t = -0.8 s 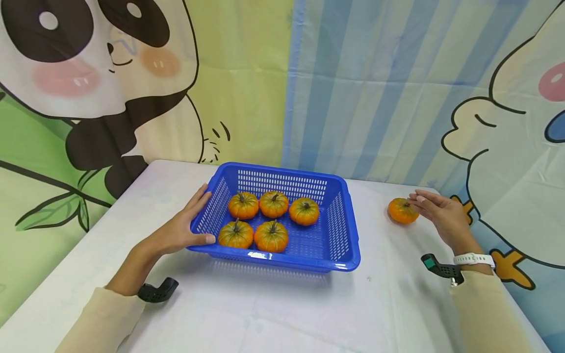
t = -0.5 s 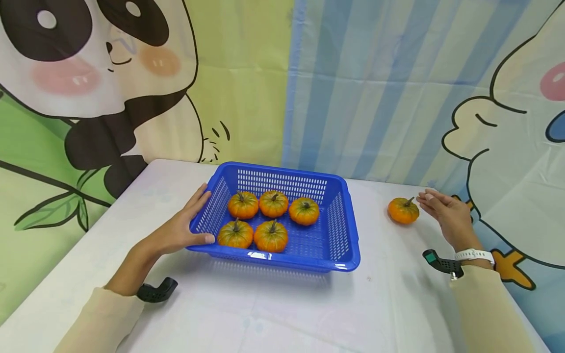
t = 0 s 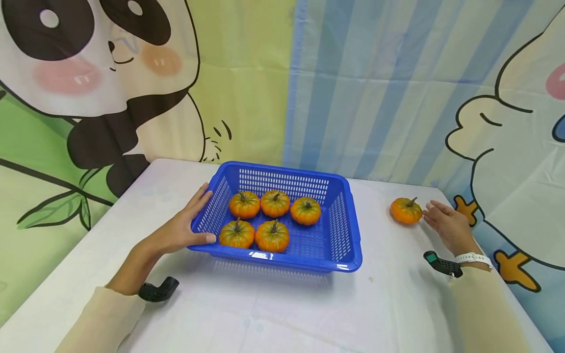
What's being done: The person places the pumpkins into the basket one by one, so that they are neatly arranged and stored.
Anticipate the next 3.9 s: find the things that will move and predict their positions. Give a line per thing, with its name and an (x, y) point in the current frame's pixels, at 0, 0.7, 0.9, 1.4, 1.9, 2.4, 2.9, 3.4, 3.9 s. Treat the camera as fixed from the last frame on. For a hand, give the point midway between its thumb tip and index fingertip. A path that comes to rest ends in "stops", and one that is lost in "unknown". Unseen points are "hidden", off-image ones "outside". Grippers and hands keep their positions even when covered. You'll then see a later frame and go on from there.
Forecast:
small orange pumpkin: (406, 211) (402, 210) (401, 210) (399, 209) (390, 202) (383, 190) (373, 182) (359, 184) (340, 190)
right hand: (426, 204) (413, 203) (412, 204) (409, 203) (400, 195) (392, 182) (381, 174) (365, 175) (345, 180)

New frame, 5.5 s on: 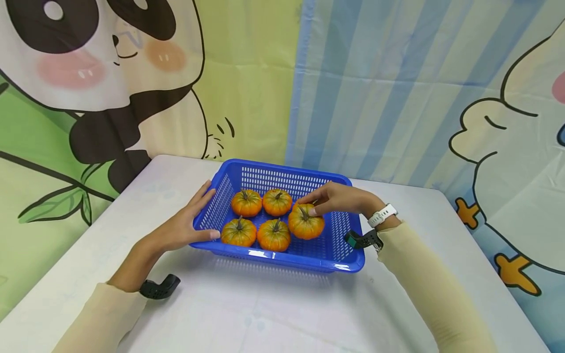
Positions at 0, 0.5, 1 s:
small orange pumpkin: (305, 222) (303, 231) (305, 239)
right hand: (301, 210) (297, 220) (298, 228)

